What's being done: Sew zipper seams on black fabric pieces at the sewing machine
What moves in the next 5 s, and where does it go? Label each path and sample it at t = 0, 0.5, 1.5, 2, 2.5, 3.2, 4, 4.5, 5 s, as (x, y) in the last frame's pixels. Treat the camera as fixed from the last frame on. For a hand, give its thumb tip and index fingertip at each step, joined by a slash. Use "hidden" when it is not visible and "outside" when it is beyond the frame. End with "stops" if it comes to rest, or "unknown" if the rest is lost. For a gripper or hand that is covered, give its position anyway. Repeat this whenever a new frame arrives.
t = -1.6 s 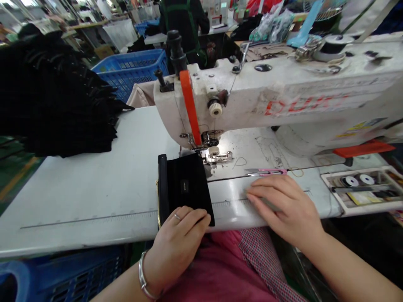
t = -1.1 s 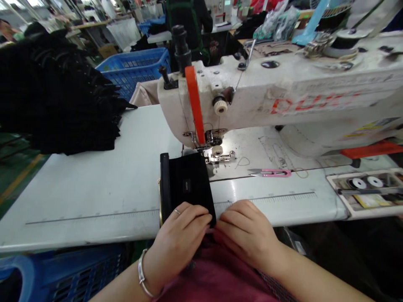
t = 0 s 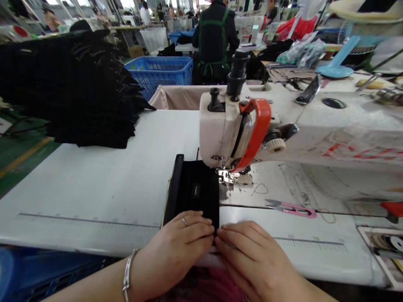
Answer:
black fabric piece with zipper: (195, 195) (195, 176) (185, 155) (181, 146) (184, 152) (189, 152) (189, 147) (188, 148) (177, 162)
left hand: (207, 245)/(218, 244) (208, 219)/(217, 218) unknown
right hand: (227, 257)/(214, 245) (223, 227)/(214, 216) unknown

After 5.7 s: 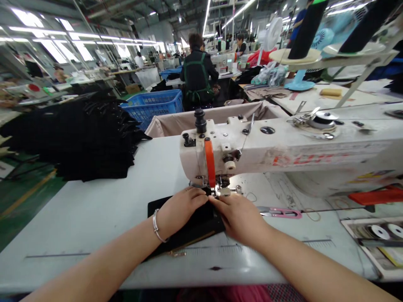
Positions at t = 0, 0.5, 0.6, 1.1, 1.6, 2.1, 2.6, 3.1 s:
black fabric piece with zipper: (192, 225) (188, 220) (188, 219) (188, 217) (185, 215) (184, 215) (184, 199) (183, 193)
left hand: (200, 200)/(209, 200) (206, 209)/(214, 201) (206, 210)/(214, 202) (209, 205)/(213, 202) (211, 242)/(213, 218) (211, 236)/(216, 220) (209, 219)/(214, 205) (209, 210)/(212, 203)
right hand: (220, 212)/(208, 198) (222, 214)/(214, 210) (223, 213)/(215, 210) (225, 214)/(210, 202) (226, 214)/(215, 214) (225, 215)/(213, 210) (223, 209)/(211, 199) (221, 210)/(216, 205)

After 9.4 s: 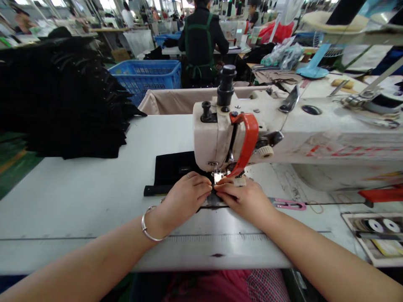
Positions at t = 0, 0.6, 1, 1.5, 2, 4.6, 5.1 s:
left hand: (212, 192)/(215, 192) (212, 187)/(214, 187) (212, 184)/(214, 183) (211, 182)/(213, 182) (210, 182)/(213, 181) outside (170, 205)/(167, 187)
right hand: (220, 194)/(216, 191) (220, 189)/(217, 187) (220, 186)/(217, 185) stops

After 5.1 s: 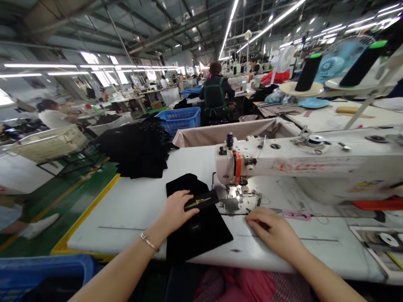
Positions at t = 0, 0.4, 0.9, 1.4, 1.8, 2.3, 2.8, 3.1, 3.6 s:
black fabric piece with zipper: (183, 1) (202, 239) (217, 261) (227, 267) (229, 267) (228, 270) (232, 274) (233, 266) (235, 266)
left hand: (198, 212)/(195, 198) (199, 223)/(202, 221) (192, 240)/(187, 220) (201, 248)/(198, 231) (203, 245)/(198, 226) (212, 243)/(211, 224) (210, 241)/(208, 228) (211, 240)/(208, 229) (211, 242)/(207, 233)
right hand: (252, 220)/(247, 222) (226, 224)/(222, 220) (251, 221)/(246, 253) (237, 232)/(235, 230) (257, 221)/(251, 219) (245, 237)/(246, 227) (236, 239)/(243, 239) (238, 239)/(248, 240) (246, 243)/(254, 243)

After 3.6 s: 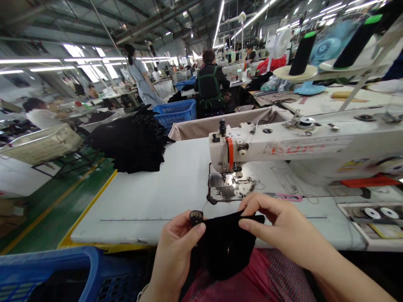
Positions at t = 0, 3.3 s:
black fabric piece with zipper: (229, 243) (206, 193)
left hand: (206, 224)/(203, 217) (223, 170)/(226, 168)
right hand: (239, 222)/(247, 222) (228, 201)/(218, 186)

